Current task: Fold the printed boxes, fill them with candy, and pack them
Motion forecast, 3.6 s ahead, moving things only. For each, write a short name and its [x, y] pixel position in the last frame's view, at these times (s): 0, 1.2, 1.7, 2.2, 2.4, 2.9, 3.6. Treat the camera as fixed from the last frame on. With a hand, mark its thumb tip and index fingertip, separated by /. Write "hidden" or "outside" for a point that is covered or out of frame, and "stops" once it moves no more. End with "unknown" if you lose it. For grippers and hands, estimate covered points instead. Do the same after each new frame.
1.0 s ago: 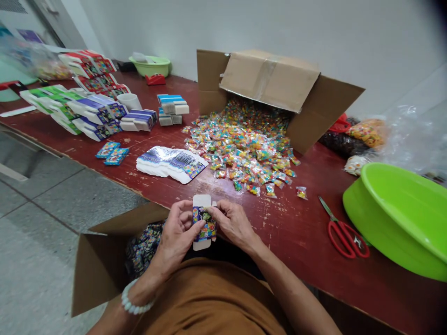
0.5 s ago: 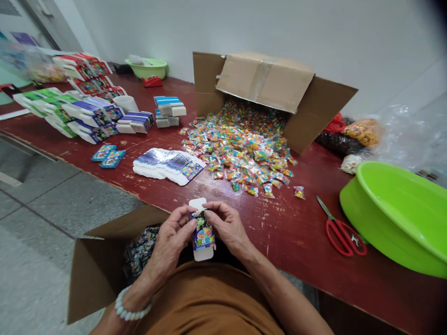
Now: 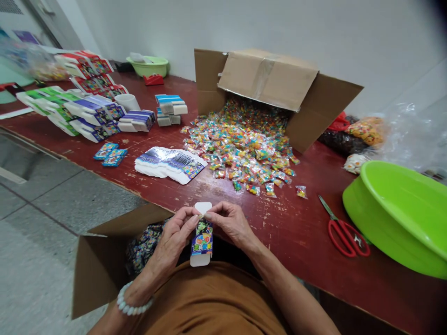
purple printed candy box: [202, 236] [199, 232] [199, 246] [183, 239] [176, 236] [201, 229] [199, 235]
small clear candy packet: [253, 189] [253, 189] [253, 189] [252, 190] [251, 191] [206, 221] hidden
left hand: [202, 215]/[200, 217] [202, 209]/[208, 202] [208, 229]/[206, 219] unknown
right hand: [203, 215]/[209, 217] [205, 211]/[209, 214] [227, 201]/[223, 194] [249, 193]/[252, 192] [247, 195]/[246, 192] [210, 222]/[200, 214] [201, 224]/[202, 217]

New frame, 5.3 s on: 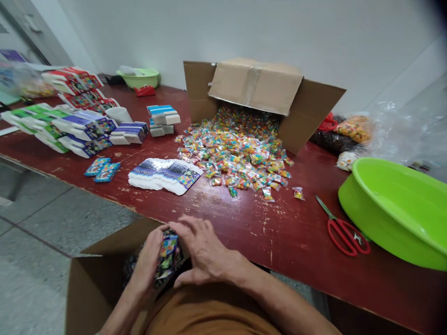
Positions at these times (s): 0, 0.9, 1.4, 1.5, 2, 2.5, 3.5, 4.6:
purple printed candy box: [187, 178] [193, 189] [212, 236] [208, 248] [208, 235] [217, 237] [207, 245] [205, 264]
left hand: [163, 234]/[167, 228] [191, 196]/[190, 186] [207, 232]/[209, 223] [214, 248]/[224, 249] [223, 235]/[221, 234] [217, 234]/[206, 217] [203, 217]/[219, 231] [207, 242]/[207, 235]
right hand: [178, 277]/[173, 223] [226, 215]/[222, 205] [213, 215]/[213, 207] [211, 225]/[207, 213] [206, 234]/[209, 210] [214, 223]/[221, 216] [209, 226]/[212, 226] [225, 199]/[225, 199]

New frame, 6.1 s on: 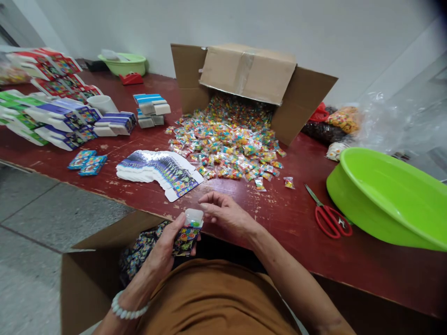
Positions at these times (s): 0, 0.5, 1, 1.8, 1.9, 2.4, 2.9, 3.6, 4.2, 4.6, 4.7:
purple printed candy box: [186, 236] [190, 238] [189, 240] [195, 243] [193, 244] [190, 242] [190, 243] [179, 235] [178, 239] [181, 236] [180, 241]
left hand: [189, 214]/[198, 226] [193, 217]/[203, 230] [194, 220]/[200, 224] [201, 223]/[205, 225] [198, 218]/[205, 225] [186, 210]/[205, 211] [191, 213]/[207, 216] [178, 212]/[186, 205] [174, 217]/[190, 208] [191, 232]/[189, 208] [191, 233]/[192, 210]
right hand: [195, 209]/[198, 206] [194, 226]/[197, 218] [198, 217]/[196, 216] [198, 231]/[196, 221] [196, 224]/[197, 220] [189, 229]/[192, 226] [193, 228]/[194, 227] [180, 232]/[182, 213] [175, 237]/[177, 226] [179, 239]/[176, 231] [179, 241]/[175, 238]

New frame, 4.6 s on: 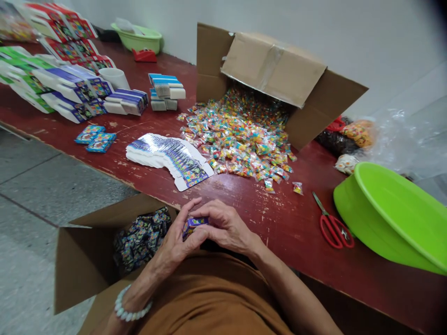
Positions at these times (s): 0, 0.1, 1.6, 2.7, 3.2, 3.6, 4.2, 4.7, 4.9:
purple printed candy box: [194, 227] [193, 231] [192, 229] [202, 235] [203, 234] [207, 233] [205, 234] stops
left hand: [206, 225]/[201, 199] [206, 225]/[205, 201] [187, 205]/[200, 196] [202, 206]/[213, 207] [207, 206]/[214, 231] [210, 208]/[215, 224] [200, 205]/[215, 234] [209, 207]/[214, 224] [209, 207]/[212, 218]
right hand: [193, 230]/[189, 221] [193, 231]/[188, 228] [178, 258]/[198, 189] [217, 208]/[214, 211] [218, 217]/[210, 217] [222, 212]/[217, 213] [216, 214]/[211, 214] [212, 220]/[206, 223] [215, 222]/[206, 219]

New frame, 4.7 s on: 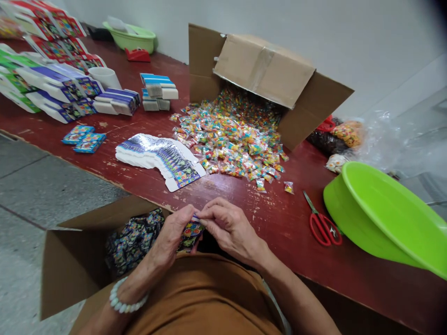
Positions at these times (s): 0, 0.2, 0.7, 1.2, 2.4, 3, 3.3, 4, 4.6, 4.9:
purple printed candy box: [191, 233] [190, 234] [190, 232] [189, 242] hidden hidden hidden hidden hidden hidden
purple printed candy box: [185, 176] [185, 176] [185, 176] [185, 176] [185, 175] [195, 197] [202, 206] [201, 224] [195, 214] [204, 212]
left hand: [197, 207]/[203, 224] [197, 208]/[200, 219] [193, 212]/[194, 219] [184, 207]/[205, 213] [180, 186]/[174, 171] [186, 186]/[187, 190] [197, 191]/[211, 213] [208, 235]/[218, 229] [215, 218]/[212, 220] [210, 214]/[193, 192]
right hand: [199, 220]/[194, 224] [202, 223]/[193, 220] [194, 229]/[192, 207] [191, 247]/[184, 213] [188, 179]/[200, 167] [210, 179]/[211, 178] [217, 185]/[218, 186] [211, 195]/[208, 193] [207, 203]/[204, 191] [212, 197]/[211, 194]

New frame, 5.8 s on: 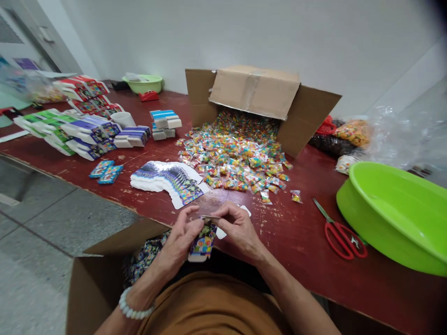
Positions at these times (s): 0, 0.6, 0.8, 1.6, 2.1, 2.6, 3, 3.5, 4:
purple printed candy box: [203, 240] [205, 236] [204, 240] [200, 239] [197, 238] [206, 239] [209, 237] [210, 238] [203, 249]
small clear candy packet: [265, 196] [265, 196] [265, 196] [263, 194] [225, 221] [222, 223] [219, 224] [216, 231] hidden
left hand: [206, 219]/[203, 212] [201, 213]/[215, 239] [203, 214]/[217, 230] unknown
right hand: [211, 218]/[213, 222] [210, 216]/[210, 218] [210, 221]/[208, 225] [265, 201]/[266, 201] [239, 215]/[231, 214] [224, 220]/[215, 216] [224, 216]/[219, 215] [219, 227]/[210, 219] [206, 234]/[208, 225]

